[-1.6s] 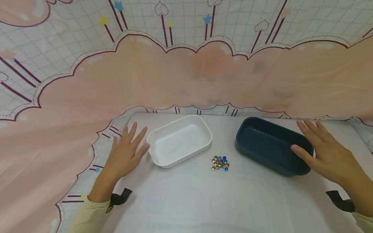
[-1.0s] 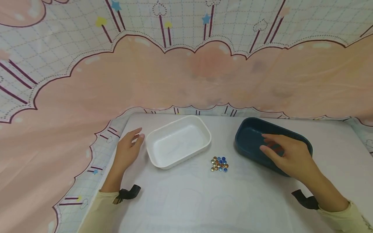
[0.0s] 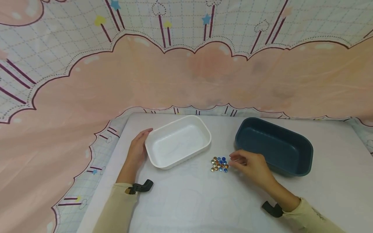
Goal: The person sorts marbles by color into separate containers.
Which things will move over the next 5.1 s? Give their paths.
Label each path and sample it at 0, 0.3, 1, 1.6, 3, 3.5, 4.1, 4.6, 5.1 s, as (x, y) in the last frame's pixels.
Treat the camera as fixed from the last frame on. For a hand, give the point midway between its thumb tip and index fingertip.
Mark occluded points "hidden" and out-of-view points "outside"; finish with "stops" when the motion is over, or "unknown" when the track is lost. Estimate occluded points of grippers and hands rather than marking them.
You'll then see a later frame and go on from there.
gold glass marble: (226, 166) (226, 166) (226, 166) (227, 167) (227, 166) (227, 162) (221, 156) (214, 148) (208, 140)
right hand: (226, 161) (224, 163) (223, 166) (223, 167) (223, 166) (223, 162) (218, 157) (210, 149) (205, 141)

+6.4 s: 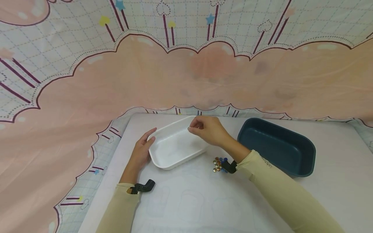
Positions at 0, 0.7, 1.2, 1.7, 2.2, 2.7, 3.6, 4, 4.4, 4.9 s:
gold glass marble: (189, 128) (175, 129) (168, 131) (165, 134) (165, 135) (165, 136) (202, 141) stops
right hand: (186, 129) (172, 130) (167, 132) (164, 135) (164, 136) (163, 137) (175, 136) (187, 133) (201, 137) (210, 152)

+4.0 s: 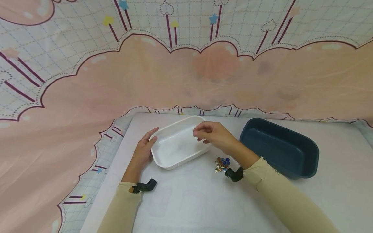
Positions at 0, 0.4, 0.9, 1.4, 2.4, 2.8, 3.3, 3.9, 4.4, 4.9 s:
right hand: (190, 133) (204, 137) (212, 152) (213, 162) (211, 168) (211, 169) (211, 169) (211, 170) (212, 168) (212, 164)

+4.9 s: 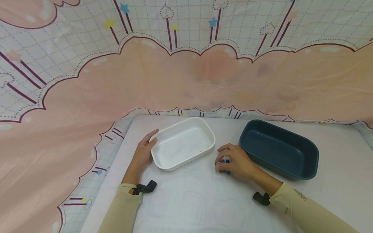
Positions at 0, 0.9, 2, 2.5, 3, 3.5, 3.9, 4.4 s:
gold glass marble: (216, 166) (213, 156) (204, 135) (199, 127) (192, 122) (186, 122) stops
right hand: (212, 166) (209, 156) (200, 135) (195, 128) (188, 123) (182, 123) stops

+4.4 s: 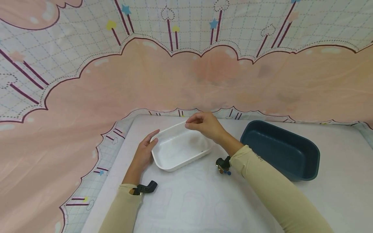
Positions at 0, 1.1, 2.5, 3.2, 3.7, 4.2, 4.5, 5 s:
gold glass marble: (186, 124) (164, 143) stops
right hand: (182, 125) (184, 127) (205, 146) (210, 156) (213, 159) (213, 160) stops

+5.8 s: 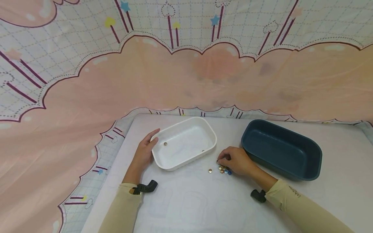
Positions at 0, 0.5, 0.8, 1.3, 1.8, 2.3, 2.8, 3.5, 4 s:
gold glass marble: (218, 161) (217, 162) (218, 161) (218, 160) (219, 156) (217, 151) (214, 145) (209, 135) (204, 131)
right hand: (215, 161) (214, 161) (214, 161) (215, 161) (216, 157) (213, 153) (210, 146) (205, 137) (201, 131)

